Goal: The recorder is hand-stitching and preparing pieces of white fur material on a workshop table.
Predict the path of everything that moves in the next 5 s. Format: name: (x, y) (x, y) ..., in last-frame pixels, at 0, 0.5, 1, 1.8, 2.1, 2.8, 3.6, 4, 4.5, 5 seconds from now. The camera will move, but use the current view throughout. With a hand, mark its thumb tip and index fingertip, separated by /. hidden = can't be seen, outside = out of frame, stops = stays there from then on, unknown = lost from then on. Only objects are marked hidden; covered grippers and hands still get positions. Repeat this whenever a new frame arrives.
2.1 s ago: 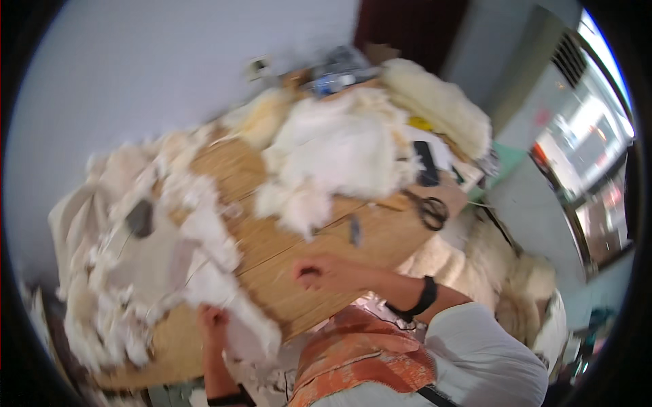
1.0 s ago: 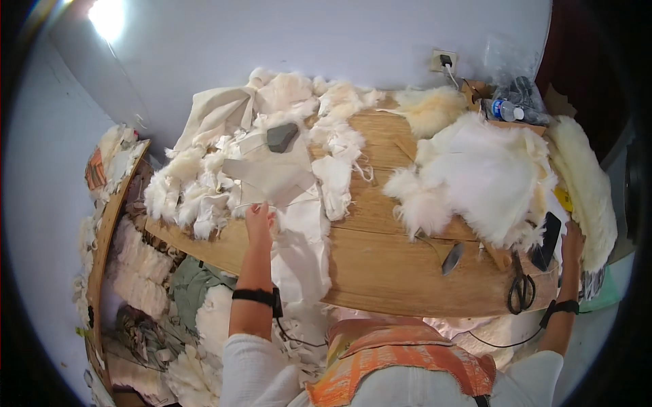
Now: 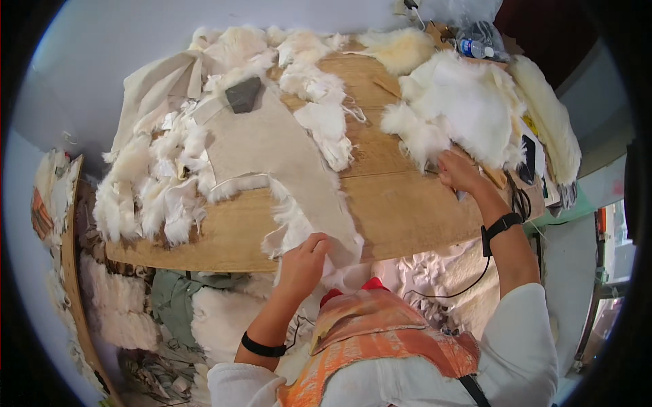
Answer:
long white fur panel: (297, 226) (297, 226) (313, 240) (318, 245) (314, 247) (290, 205) (290, 205) (323, 199) (328, 205) (329, 205)
brass-handled fur knife: (448, 175) (436, 170) (335, 209) (335, 223) (346, 240) (402, 212) (397, 207) (348, 222) (334, 234) (335, 235)
left hand: (322, 254)/(327, 247) (331, 264)/(334, 255) (301, 225)/(296, 218) (305, 228)/(302, 227) (306, 240)/(303, 239) (308, 242)/(299, 223) (251, 179)/(247, 173) (357, 243)/(363, 229) (344, 249)/(347, 243) (347, 244)/(350, 238)
right hand: (443, 176)/(443, 167) (429, 174)/(431, 164) (326, 205)/(319, 205) (323, 233)/(322, 226) (335, 252)/(335, 249) (389, 220)/(393, 222) (392, 211)/(390, 209) (350, 228)/(348, 214) (366, 240)/(370, 238) (365, 246)/(365, 242)

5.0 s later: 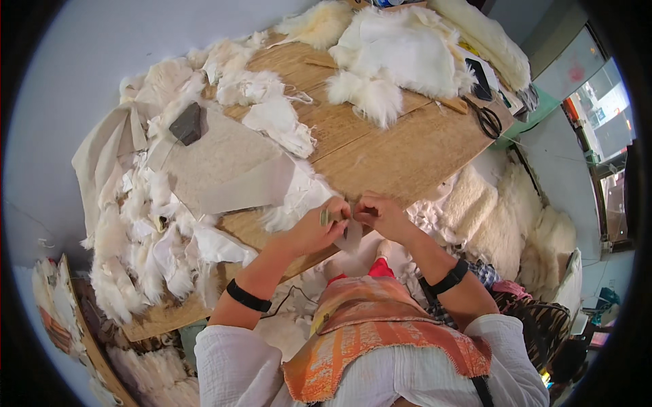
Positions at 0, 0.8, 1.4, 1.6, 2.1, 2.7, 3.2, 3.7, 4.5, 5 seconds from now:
long white fur panel: (310, 195) (315, 199) (323, 213) (302, 203) stops
brass-handled fur knife: (328, 221) (338, 235) (382, 155) (394, 129) stops
triangular white fur offcut: (220, 246) (220, 246) (220, 246) (220, 246) (220, 246) (220, 246) (220, 246) (220, 246) (213, 251) (253, 231)
small fluffy fur tuft: hidden hidden hidden hidden (189, 110) (189, 98) (216, 58) (273, 140) (336, 92) (340, 89)
left hand: (344, 224)/(343, 217) (353, 246)/(352, 240) (307, 179)/(285, 155) (219, 153)/(203, 143) (180, 140)/(179, 135) (174, 99)/(172, 103) (201, 75)/(202, 73) (266, 170)/(257, 162) (247, 259)/(237, 250) (244, 281)/(233, 277)
right hand: (361, 218)/(359, 215) (464, 141)/(444, 135) (366, 138)/(364, 126) (370, 148)/(367, 137) (306, 192)/(285, 179) (299, 190)/(278, 172) (331, 162)/(315, 144) (307, 134)/(289, 118) (356, 97)/(348, 85) (351, 175)/(341, 164)

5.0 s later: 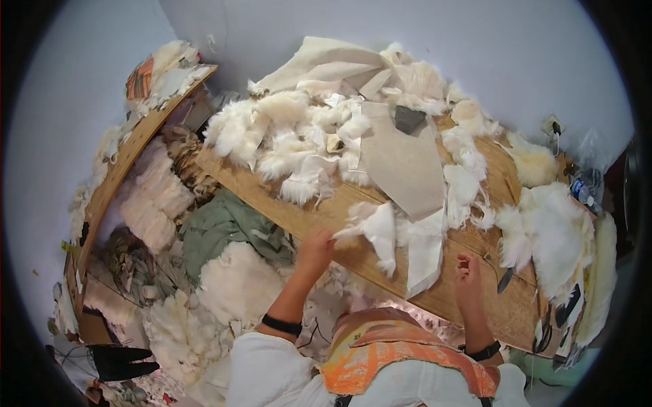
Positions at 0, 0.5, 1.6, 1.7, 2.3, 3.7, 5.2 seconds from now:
triangular white fur offcut: (378, 228) (455, 161) (470, 169) stops
small pinkish-white fur scrap: hidden hidden (361, 193) (360, 206) (340, 265) hidden hidden
oval fluffy white fur piece: (307, 180) (307, 180) (307, 180) (307, 180) (307, 180) (344, 200) (344, 202)
left hand: (332, 242)/(330, 232) (394, 173)/(391, 159) (338, 190)/(342, 180) (338, 199)/(342, 191) (323, 263)/(332, 256) (317, 216)/(318, 210) (305, 136)/(309, 137)
right hand: (458, 270)/(461, 259) (454, 283)/(456, 273) (445, 288)/(450, 280) stops

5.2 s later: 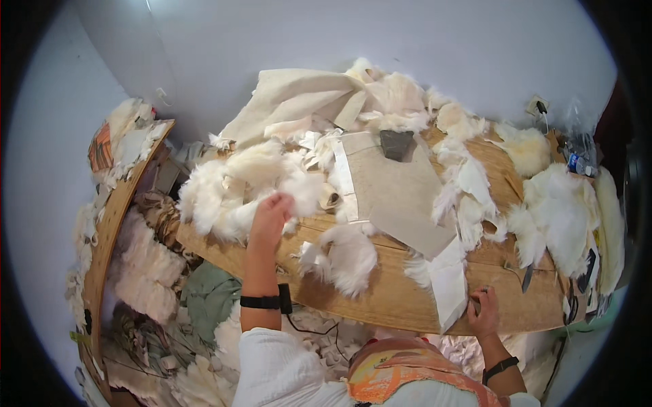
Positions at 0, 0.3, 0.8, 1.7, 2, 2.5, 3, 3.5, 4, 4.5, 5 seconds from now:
cream fluffy fur piece: (255, 163) (255, 163) (255, 163) (252, 156) (324, 214) stops
thin white fur scrap: hidden hidden hidden hidden (297, 159) (291, 152) (324, 197) hidden hidden hidden hidden
small teardrop-shaped fur scrap: hidden hidden hidden hidden hidden hidden hidden hidden (317, 156) (318, 161) (460, 283)
left hand: (288, 198)/(293, 196) (314, 180)/(307, 178) (308, 229)/(304, 220) (232, 171)/(235, 161) (291, 163)/(287, 163) (277, 148)/(278, 147) (308, 180)/(314, 181) (290, 180)/(290, 171) (309, 167)/(307, 163) (305, 173)/(307, 170) (448, 291)/(451, 285)
right hand: (471, 307)/(476, 298) (470, 308)/(474, 298) (469, 309)/(474, 299) (471, 307)/(475, 299) (470, 309)/(474, 299) (470, 309)/(475, 299) (470, 307)/(473, 302) (468, 308)/(472, 303) (469, 309)/(473, 303) (470, 308)/(474, 302) (465, 295)/(470, 283)

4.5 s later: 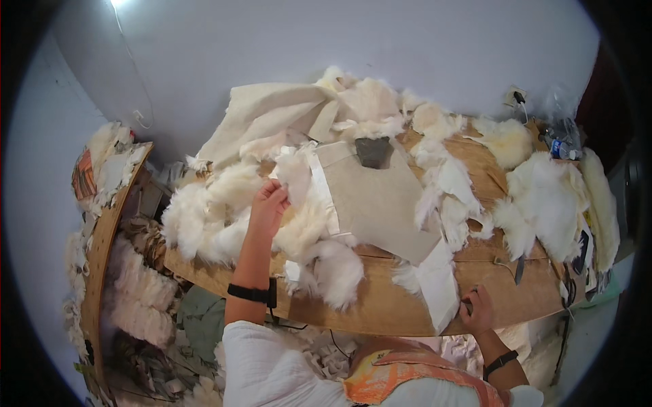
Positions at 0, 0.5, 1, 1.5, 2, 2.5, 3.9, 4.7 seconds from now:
small fluffy fur tuft: (505, 213) (505, 213) (505, 213) (505, 213) (505, 213) (479, 222) hidden hidden
small teardrop-shaped fur scrap: (293, 175) (448, 284) (469, 323) (465, 317) (484, 287) (479, 281) stops
pale pink fur scrap: hidden hidden hidden hidden hidden hidden (264, 149) (281, 170)
left hand: (282, 188)/(284, 186) (437, 294)/(439, 287) (463, 317)/(456, 317) (458, 320)/(454, 327) (462, 319)/(455, 320) (452, 329)/(448, 328) (309, 215)/(304, 211) (262, 182)/(267, 183)
right hand: (463, 306)/(466, 300) (455, 296)/(458, 284) (472, 311)/(467, 307) (469, 308)/(465, 305) (483, 280)/(483, 274) (484, 222)/(481, 218) (488, 268)/(491, 259) (490, 277)/(493, 270)

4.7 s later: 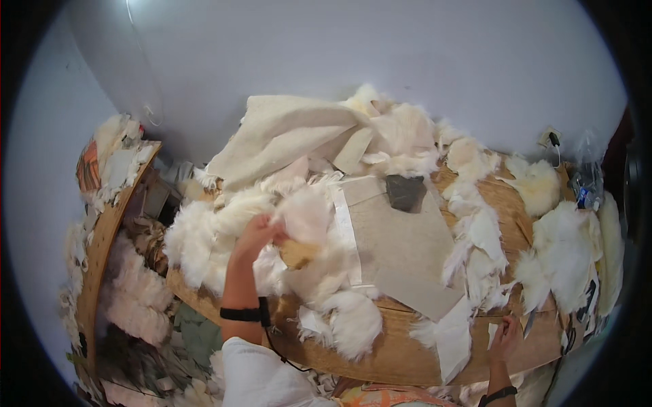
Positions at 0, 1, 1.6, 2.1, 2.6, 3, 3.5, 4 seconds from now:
pale pink fur scrap: (305, 214) (316, 248) hidden hidden hidden hidden hidden hidden
small angular white fur scrap: hidden hidden (319, 246) (411, 304) (477, 359) (474, 358) (478, 369) (453, 384)
left hand: (280, 219)/(285, 219) (278, 245)/(288, 229) (310, 249)/(310, 243) (399, 309)/(398, 305) (451, 366)/(464, 361) (451, 388)/(464, 373) (468, 380)/(472, 379) (451, 379)/(447, 374)
right hand: (502, 327)/(506, 320) (500, 325)/(502, 321) (500, 324)/(503, 321) (505, 321)/(509, 314) (488, 366)/(488, 363) (484, 368)/(485, 363) (485, 379)/(490, 377) (469, 372)/(466, 370)

